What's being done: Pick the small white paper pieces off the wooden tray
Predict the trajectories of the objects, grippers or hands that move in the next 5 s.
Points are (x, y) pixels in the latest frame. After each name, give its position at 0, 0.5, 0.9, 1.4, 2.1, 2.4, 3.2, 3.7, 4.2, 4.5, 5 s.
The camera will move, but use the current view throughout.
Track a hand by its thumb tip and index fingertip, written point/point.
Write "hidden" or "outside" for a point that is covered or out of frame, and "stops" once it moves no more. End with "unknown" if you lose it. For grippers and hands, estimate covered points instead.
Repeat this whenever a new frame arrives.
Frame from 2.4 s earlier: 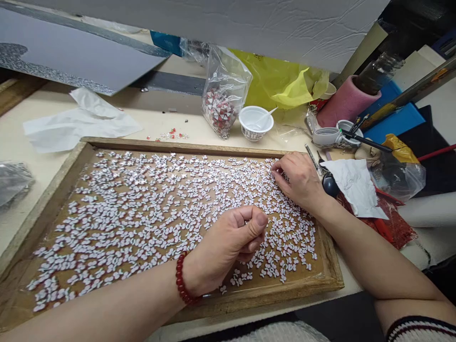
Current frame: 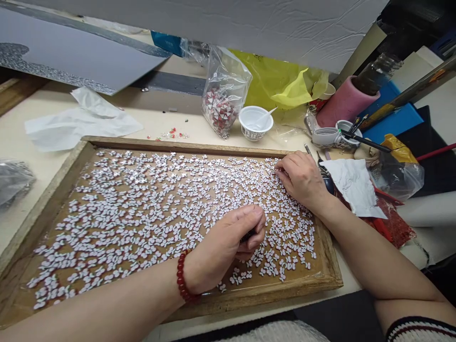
bunch of small dark metal pins: (248, 235) (245, 230) (243, 227) (244, 228) (247, 230) (250, 229) hidden hidden (250, 242) (250, 242) (250, 239)
left hand: (266, 209)/(259, 231) (266, 209)/(264, 230) (250, 200)/(258, 213) (252, 205)/(261, 204) (255, 204)/(267, 206) (261, 209)/(270, 217) (273, 218)/(276, 234) (274, 215)/(261, 246) (273, 215)/(259, 244) (271, 214)/(262, 243) (269, 210)/(267, 229)
right hand: (278, 169)/(277, 172) (279, 169)/(277, 170) (260, 241)/(250, 234) (253, 228)/(253, 230) (260, 224)/(256, 227) (269, 215)/(269, 215) (286, 166)/(285, 169) (283, 167)/(283, 170) (282, 166)/(282, 170) (282, 167)/(283, 169) (268, 214)/(268, 213)

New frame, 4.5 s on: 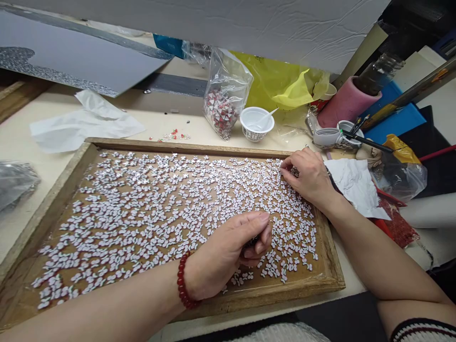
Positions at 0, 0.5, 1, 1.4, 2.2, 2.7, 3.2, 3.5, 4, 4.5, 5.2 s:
bunch of small dark metal pins: (252, 243) (252, 239) (252, 236) (252, 233) (253, 242) hidden hidden hidden hidden hidden hidden
left hand: (272, 215)/(264, 244) (271, 211)/(268, 230) (270, 210)/(266, 232) (267, 210)/(272, 229) (271, 217)/(279, 232) (277, 221)/(282, 234) (279, 225)/(279, 236) (280, 225)/(279, 237) (274, 219)/(280, 231) (274, 218)/(279, 232) (270, 215)/(273, 236)
right hand: (283, 167)/(284, 169) (270, 214)/(270, 214) (268, 214)/(270, 215) (278, 186)/(280, 190) (282, 171)/(283, 174) stops

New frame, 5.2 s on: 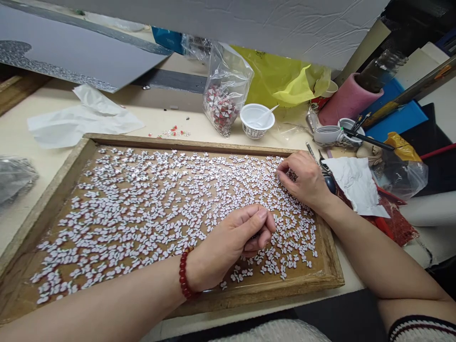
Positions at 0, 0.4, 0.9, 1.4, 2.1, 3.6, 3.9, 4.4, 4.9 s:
left hand: (270, 211)/(272, 233) (271, 210)/(271, 235) (274, 213)/(275, 233) (276, 215)/(274, 235) (276, 216)/(275, 234) (278, 218)/(276, 236) (277, 217)/(276, 235) (281, 223)/(274, 241) (278, 219)/(277, 238)

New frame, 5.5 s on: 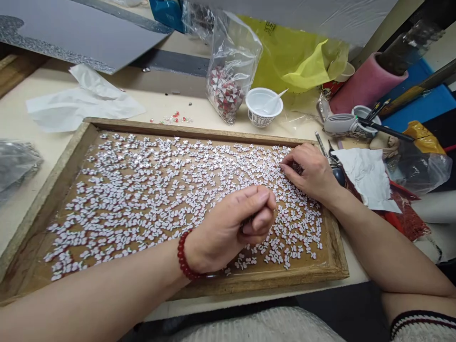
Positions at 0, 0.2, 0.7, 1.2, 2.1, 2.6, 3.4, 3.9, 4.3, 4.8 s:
crumpled white tissue: (368, 177) (368, 177) (368, 177) (368, 177) (368, 177) (350, 180) (349, 212) (365, 225) stops
bunch of small dark metal pins: (248, 221) (236, 200) (242, 210) (222, 185) hidden hidden hidden hidden hidden hidden
left hand: (271, 192)/(273, 211) (250, 172)/(256, 186) (258, 178)/(262, 193) (230, 144)/(242, 160) (179, 141)/(167, 223) unknown
right hand: (285, 165)/(286, 167) (285, 165)/(285, 168) (285, 165)/(286, 169) (287, 164)/(287, 168) (375, 133)/(374, 129) (359, 157)/(365, 154) (358, 178)/(361, 176) (282, 295)/(274, 300) (265, 285)/(260, 280) (262, 286)/(255, 286)

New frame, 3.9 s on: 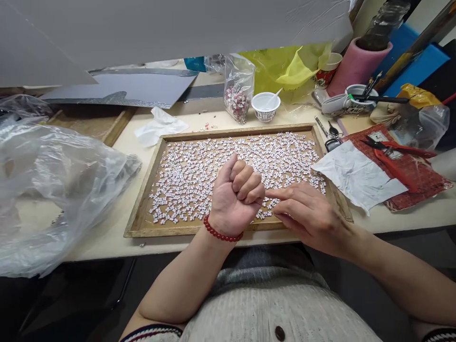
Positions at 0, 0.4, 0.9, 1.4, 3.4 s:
left hand: (238, 157)/(229, 182) (238, 164)/(230, 185) (237, 167)/(230, 187) (225, 168)/(218, 188) (243, 216)/(237, 261)
right hand: (280, 214)/(275, 218) (272, 217)/(269, 217) (269, 218)/(265, 219) (289, 205)/(284, 206) unknown

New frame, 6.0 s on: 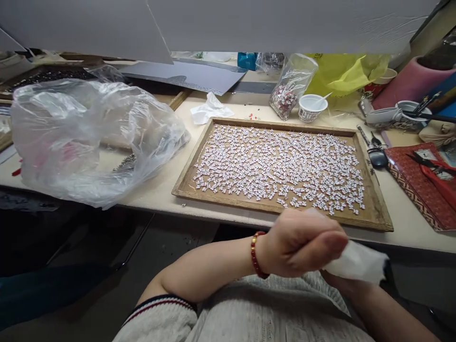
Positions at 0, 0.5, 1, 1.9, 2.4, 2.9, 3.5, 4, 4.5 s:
crumpled white tissue: (400, 213) (423, 197) (400, 153) stops
left hand: (352, 255)/(321, 267) (316, 238)/(291, 243) (340, 175)/(342, 182) (330, 156)/(339, 163) (331, 136)/(344, 142) (325, 137)/(331, 138) (323, 137)/(324, 149) (329, 132)/(319, 151) (325, 136)/(316, 152)

